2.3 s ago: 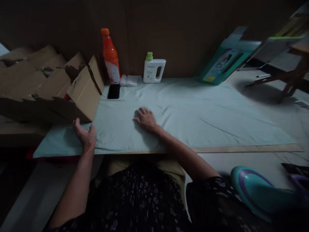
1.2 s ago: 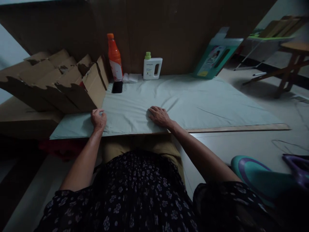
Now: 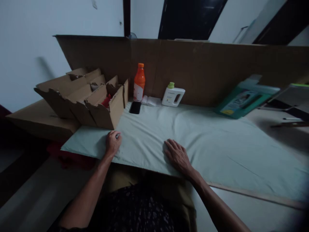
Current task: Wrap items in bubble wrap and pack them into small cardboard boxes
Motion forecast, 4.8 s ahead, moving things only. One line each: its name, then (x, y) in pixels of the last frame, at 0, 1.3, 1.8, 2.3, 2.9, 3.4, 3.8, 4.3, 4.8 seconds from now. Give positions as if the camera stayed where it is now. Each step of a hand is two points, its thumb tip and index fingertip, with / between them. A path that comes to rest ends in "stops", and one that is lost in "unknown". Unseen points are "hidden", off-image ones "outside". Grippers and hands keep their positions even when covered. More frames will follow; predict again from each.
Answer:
small bubble wrap roll: hidden (103, 95) (108, 78) (155, 94) (153, 91) (150, 88) (150, 88) hidden hidden
small bubble wrap roll: hidden hidden hidden hidden hidden (134, 72) (155, 95) hidden hidden
left hand: (118, 136)/(122, 134) (149, 126)/(149, 121) (151, 127)/(149, 121) (151, 126)/(149, 122) stops
right hand: (166, 150)/(164, 142) (109, 101)/(109, 104) (118, 89)/(119, 90) (159, 100)/(158, 99) (120, 88)/(121, 90) (139, 68)/(137, 68) (154, 95)/(153, 93) (108, 78)/(106, 79) unknown

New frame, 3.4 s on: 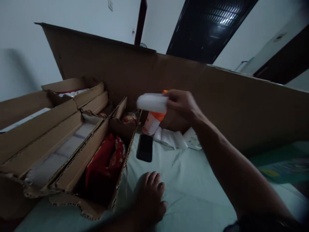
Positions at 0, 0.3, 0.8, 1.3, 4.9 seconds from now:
small bubble wrap roll: (153, 103) (176, 137) hidden hidden hidden
left hand: (169, 204)/(164, 185) (169, 204)/(163, 187) (163, 192)/(161, 184) unknown
right hand: (165, 101)/(159, 98) (175, 138)/(172, 133) (108, 105)/(105, 105) unknown

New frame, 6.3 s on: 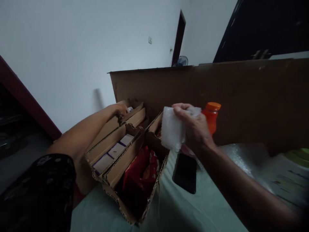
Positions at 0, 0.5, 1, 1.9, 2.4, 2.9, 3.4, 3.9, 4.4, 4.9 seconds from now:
open cardboard box with red packets: (137, 177) (137, 177) (137, 177) (137, 177) (137, 177) (137, 177) (137, 177) outside outside outside
long bubble wrap strip: (174, 128) (164, 138) (170, 139) outside (276, 220) hidden hidden hidden hidden hidden
short bubble wrap piece: hidden hidden hidden outside (266, 213) (230, 191) (244, 214) stops
right hand: (175, 109)/(176, 109) (158, 121)/(160, 121) (166, 118)/(167, 118) outside outside/(276, 218) (233, 211)/(221, 190) (197, 206)/(184, 174) unknown

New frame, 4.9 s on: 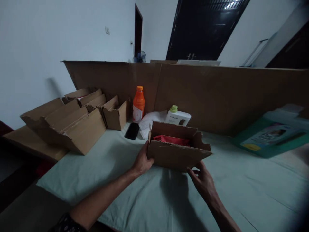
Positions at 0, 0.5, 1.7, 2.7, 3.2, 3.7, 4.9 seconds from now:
open cardboard box with red packets: (175, 148) (175, 143) (171, 142) (171, 142) (171, 142) (171, 142) (171, 131)
long bubble wrap strip: hidden hidden (136, 163) (199, 170) (213, 189) (183, 207) (167, 198)
short bubble wrap piece: (144, 132) (144, 132) (150, 167) (122, 185) stops
left hand: (153, 160)/(152, 143) (152, 154)/(152, 140) (126, 164)/(127, 169) (146, 169)/(147, 170) (150, 184)/(157, 163) (157, 231)/(157, 229) (154, 145)/(152, 133)
right hand: (187, 165)/(190, 159) (185, 162)/(187, 159) (182, 177)/(181, 167) unknown

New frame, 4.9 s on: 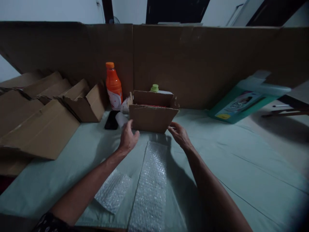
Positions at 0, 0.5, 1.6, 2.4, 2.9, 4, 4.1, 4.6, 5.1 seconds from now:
long bubble wrap strip: (151, 184) (151, 184) (151, 184) (151, 184) (145, 169) (138, 170) (138, 169) (135, 173) (135, 182)
short bubble wrap piece: (114, 191) (114, 191) (97, 182) (119, 115) stops
left hand: (137, 131)/(133, 119) (124, 140)/(124, 129) (84, 179)/(83, 171) (120, 126)/(118, 113) (133, 230)/(145, 207) (132, 192)/(139, 185) (133, 186)/(139, 179) (129, 193)/(134, 184) (127, 195)/(133, 184)
right hand: (168, 127)/(166, 124) (165, 143)/(165, 137) (115, 191)/(116, 177) (169, 185)/(163, 180) (158, 211)/(150, 209) (152, 203)/(147, 193) (151, 202)/(146, 193) (147, 198)/(143, 189) (149, 200)/(145, 190)

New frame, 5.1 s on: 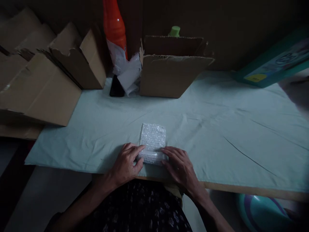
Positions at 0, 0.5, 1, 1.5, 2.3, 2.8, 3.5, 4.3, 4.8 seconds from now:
open cardboard box with red packets: (171, 68) (171, 68) (171, 68) (171, 68) (171, 82) (163, 115) (163, 111) (223, 116) (181, 136)
long bubble wrap strip: (153, 145) (155, 145) (152, 139) (162, 152) (219, 152) hidden hidden (181, 115) (181, 115)
left hand: (142, 155)/(147, 147) (143, 153)/(148, 143) (141, 146)/(137, 134) (157, 158)/(154, 132) (150, 93)/(157, 95) (126, 132)/(141, 128) (131, 131)/(138, 120) (180, 140)/(174, 118) (155, 153)/(153, 147)
right hand: (164, 160)/(160, 152) (163, 156)/(159, 148) (159, 146)/(156, 140) (163, 153)/(160, 147) (230, 145)/(218, 141) unknown

